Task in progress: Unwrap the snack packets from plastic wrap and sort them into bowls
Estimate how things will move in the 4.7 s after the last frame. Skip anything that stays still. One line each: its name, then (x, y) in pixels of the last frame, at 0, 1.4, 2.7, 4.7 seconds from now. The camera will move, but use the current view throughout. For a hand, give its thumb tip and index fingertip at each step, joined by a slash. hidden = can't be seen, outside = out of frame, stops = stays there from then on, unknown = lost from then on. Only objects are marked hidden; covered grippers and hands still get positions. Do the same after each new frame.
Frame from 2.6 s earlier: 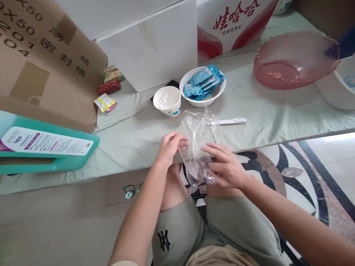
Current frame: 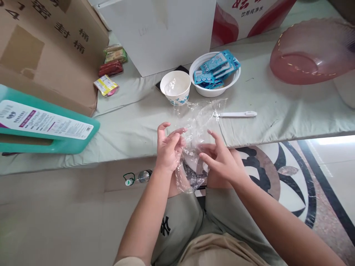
clear plastic wrap: (194, 140) (196, 154) (191, 138) hidden
left hand: (179, 132)/(169, 126) (188, 152)/(188, 137) (176, 130)/(174, 129) (149, 120)/(148, 115)
right hand: (200, 154)/(205, 133) (210, 149)/(206, 136) (207, 132)/(206, 132) (143, 82)/(146, 81)

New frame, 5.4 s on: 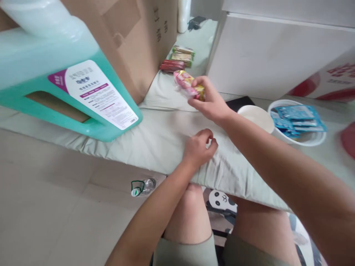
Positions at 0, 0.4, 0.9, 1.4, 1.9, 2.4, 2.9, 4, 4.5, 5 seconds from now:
pink and yellow snack packets: (188, 85) (272, 169) (248, 157) (249, 155) (253, 156) (251, 156) (252, 158) (257, 163) (269, 172) (283, 177)
clear plastic wrap: (187, 86) (285, 174) (258, 159) (257, 157) (260, 158) (255, 160) (255, 160) (257, 166) (268, 168) (275, 176)
white utility knife: (302, 172) (302, 172) (300, 170) (294, 178) (276, 177) (278, 176) (277, 194) (342, 181) stops
left hand: (212, 140)/(212, 142) (265, 173)/(245, 156) (260, 162)/(243, 146) (255, 161)/(248, 154) (257, 162)/(249, 149) (252, 160)/(244, 147) (247, 158)/(243, 147) (250, 162)/(241, 147) (236, 154)/(232, 153) (252, 175)/(258, 170)
right hand: (187, 105)/(188, 91) (297, 189)/(275, 169) (301, 174)/(296, 166) (295, 181)/(281, 187) (268, 173)/(261, 182) (267, 164)/(261, 180) (265, 181)/(266, 197) (271, 185)/(271, 182) (307, 176)/(309, 179) (299, 197)/(296, 176)

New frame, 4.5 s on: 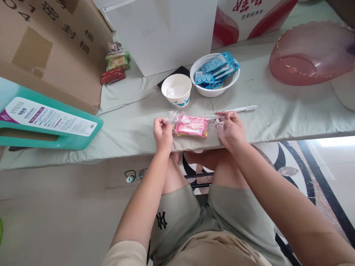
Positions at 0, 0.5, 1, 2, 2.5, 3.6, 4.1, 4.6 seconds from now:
pink and yellow snack packets: (191, 126) (195, 126) (194, 126) (189, 118) (188, 116) (215, 66) (211, 72) (218, 69)
clear plastic wrap: (194, 123) (197, 127) (193, 139) (186, 138) (186, 135) (195, 133) (197, 134) (191, 135)
left hand: (169, 122)/(165, 123) (181, 133)/(184, 128) (165, 144)/(165, 145) (169, 118)/(167, 122) (164, 119)/(162, 122) (163, 119)/(162, 124) (164, 118)/(164, 124) (161, 121)/(162, 126)
right hand: (220, 117)/(227, 119) (217, 136)/(212, 121) (217, 135)/(215, 142) (183, 133)/(178, 122) (183, 127)/(180, 117) (215, 64)/(217, 37) (211, 85)/(202, 67) (198, 144)/(194, 130)

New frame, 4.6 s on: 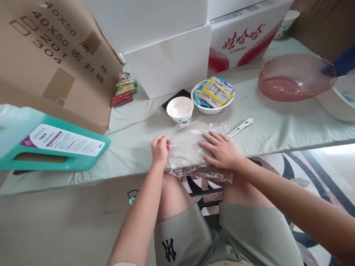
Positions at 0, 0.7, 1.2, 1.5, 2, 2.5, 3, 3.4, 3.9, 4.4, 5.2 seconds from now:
clear plastic wrap: (197, 151) (210, 152) (202, 154) (201, 153) (202, 154) (203, 157) (207, 159) (185, 171) (197, 155) (210, 156) (209, 153)
left hand: (169, 138)/(170, 143) (183, 174)/(186, 163) (169, 166)/(175, 160) (172, 153)/(174, 153) (172, 155)/(172, 160) (179, 173)/(172, 179) (185, 173)/(181, 176) (180, 169)/(180, 169) (175, 136)/(188, 145) (198, 144)/(198, 148) (198, 166)/(205, 166)
right hand: (204, 160)/(200, 146) (247, 170)/(234, 161) (231, 159)/(227, 162) (223, 164)/(221, 146) (233, 134)/(230, 138) (227, 134)/(225, 126) (232, 139)/(226, 124) (194, 163)/(182, 154) (204, 151)/(205, 150) (214, 151)/(216, 149) (223, 165)/(220, 160)

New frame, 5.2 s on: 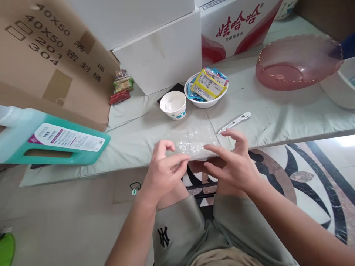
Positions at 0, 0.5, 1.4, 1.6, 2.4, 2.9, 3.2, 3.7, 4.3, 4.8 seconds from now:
clear plastic wrap: (195, 145) (201, 167) (194, 170) (192, 170) (190, 171) (187, 112) hidden hidden hidden hidden
left hand: (183, 158)/(189, 158) (191, 161)/(189, 167) (188, 166)/(190, 165) (179, 161)/(181, 164) (190, 173)/(194, 161) (168, 140)/(167, 134) (174, 138)/(176, 135) stops
right hand: (209, 157)/(207, 151) (213, 147)/(209, 142) (201, 163)/(201, 163) (206, 163)/(205, 165) (187, 169)/(194, 168) (191, 120)/(192, 119) (172, 106)/(171, 108) (183, 110)/(184, 117) (201, 142)/(203, 149) (199, 141)/(201, 145)

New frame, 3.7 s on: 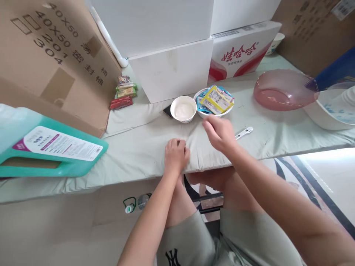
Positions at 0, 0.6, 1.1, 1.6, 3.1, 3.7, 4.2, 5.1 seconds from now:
pink and yellow snack packets: (217, 100) (217, 100) (217, 100) (217, 100) (217, 100) (232, 97) (234, 83) (312, 24)
white bowl of blue packets: (214, 103) (214, 103) (214, 103) (214, 103) (214, 103) (227, 101) (227, 89) (301, 35)
left hand: (183, 148)/(185, 145) (184, 148)/(185, 144) (183, 147)/(185, 144) (182, 144)/(183, 142) (223, 115)/(220, 106) (226, 114)/(220, 111) (234, 97)/(223, 99) (293, 45)/(290, 40)
right hand: (201, 121)/(200, 127) (211, 153)/(213, 160) (210, 151)/(210, 156) (213, 119)/(210, 114) (246, 105)/(239, 109) (248, 101)/(244, 97) (260, 94)/(259, 89) (274, 93)/(278, 88)

